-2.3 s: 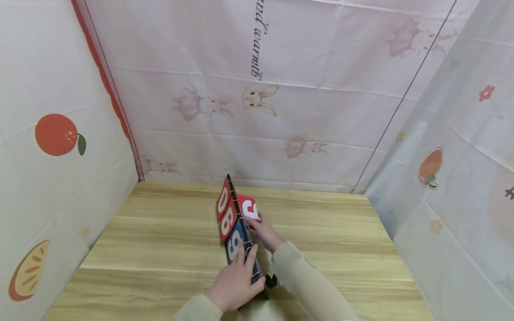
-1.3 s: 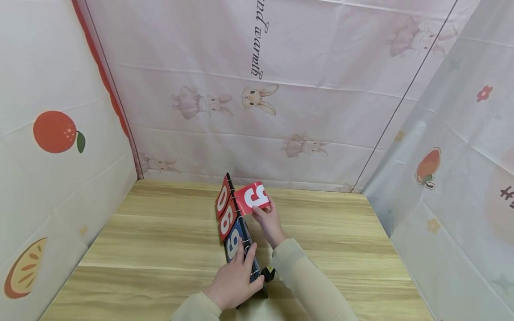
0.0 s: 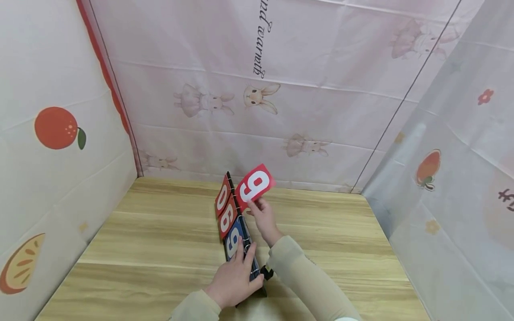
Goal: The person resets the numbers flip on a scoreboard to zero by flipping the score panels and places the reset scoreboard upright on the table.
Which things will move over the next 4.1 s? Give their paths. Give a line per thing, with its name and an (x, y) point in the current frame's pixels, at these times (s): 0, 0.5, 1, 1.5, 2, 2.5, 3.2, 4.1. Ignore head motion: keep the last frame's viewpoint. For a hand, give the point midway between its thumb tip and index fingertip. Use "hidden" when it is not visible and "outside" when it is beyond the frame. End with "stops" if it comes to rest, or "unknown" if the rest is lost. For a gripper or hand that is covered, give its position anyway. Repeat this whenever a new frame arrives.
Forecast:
red 6/5 number card: (255, 185) (229, 196) (214, 199) (227, 220) stops
right hand: (244, 197) (234, 206) (232, 209) (230, 212) (230, 213) (241, 209) (235, 221) (242, 218)

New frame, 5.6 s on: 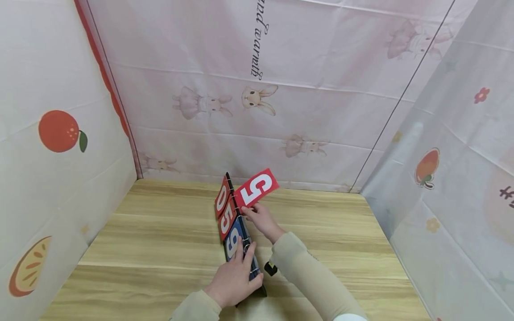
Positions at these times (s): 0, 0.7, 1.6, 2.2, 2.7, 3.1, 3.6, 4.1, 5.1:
red 5/4 number card: (257, 187) (244, 182) (221, 222) (226, 220) stops
red 4/3 number card: hidden hidden hidden hidden hidden hidden (242, 210) (250, 206) (257, 193)
right hand: (239, 204) (233, 203) (228, 214) (236, 206) (236, 214) (234, 220) (236, 217) (248, 210) (238, 204)

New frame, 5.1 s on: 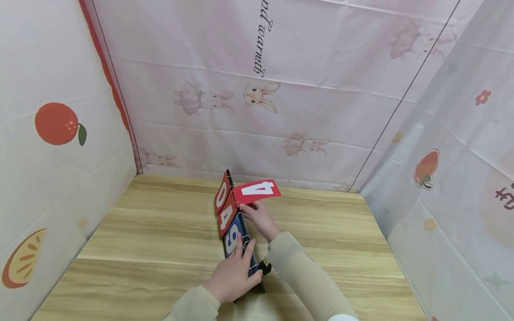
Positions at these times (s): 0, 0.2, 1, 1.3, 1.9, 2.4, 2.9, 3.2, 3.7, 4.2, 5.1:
red 4/3 number card: (257, 191) (255, 186) (210, 209) (224, 217) stops
red 3/2 number card: hidden hidden hidden hidden hidden hidden hidden hidden hidden (244, 206) (252, 198)
right hand: (238, 201) (238, 201) (228, 204) (228, 205) (234, 200) (235, 215) (236, 213) (235, 216) (235, 219) (242, 212) (256, 201)

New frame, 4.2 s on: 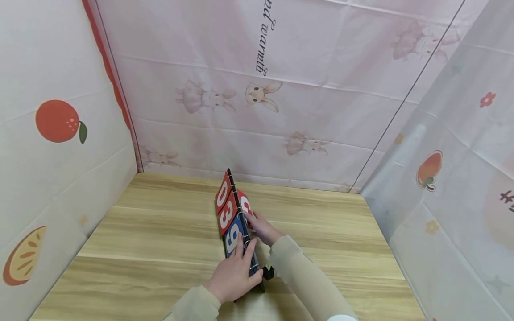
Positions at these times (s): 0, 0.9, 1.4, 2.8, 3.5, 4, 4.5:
red 3/2 number card: (245, 205) (253, 197) (253, 191) (216, 213) (224, 215) stops
right hand: (243, 211) (257, 200) (257, 195) (233, 198) (232, 201) (240, 207) (234, 216)

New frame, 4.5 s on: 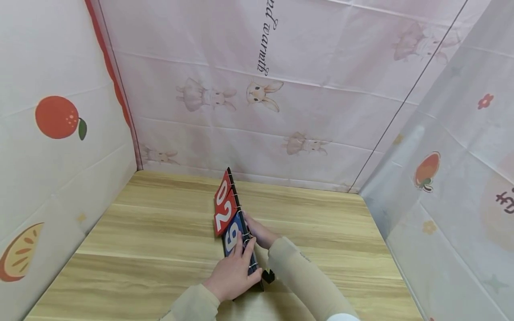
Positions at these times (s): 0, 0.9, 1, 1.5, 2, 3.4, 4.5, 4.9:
red 2/1 number card: hidden (242, 204) (243, 204) (249, 200) (252, 194) (246, 177) (221, 215) (226, 214)
right hand: (234, 215) (236, 213) (239, 212) (249, 206) (257, 195) (235, 200) (230, 206) (231, 205)

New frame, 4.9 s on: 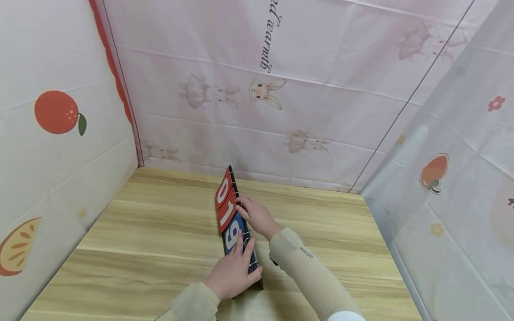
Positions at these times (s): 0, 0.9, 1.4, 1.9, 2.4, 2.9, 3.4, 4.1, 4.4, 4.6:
red 1/0 number card: hidden hidden hidden (249, 200) (253, 191) (255, 183) (232, 176) (216, 187) (211, 189) (224, 213)
right hand: (232, 203) (237, 212) (236, 214) (245, 206) (259, 195) (241, 194) (231, 196) (225, 201) (225, 200) (226, 205)

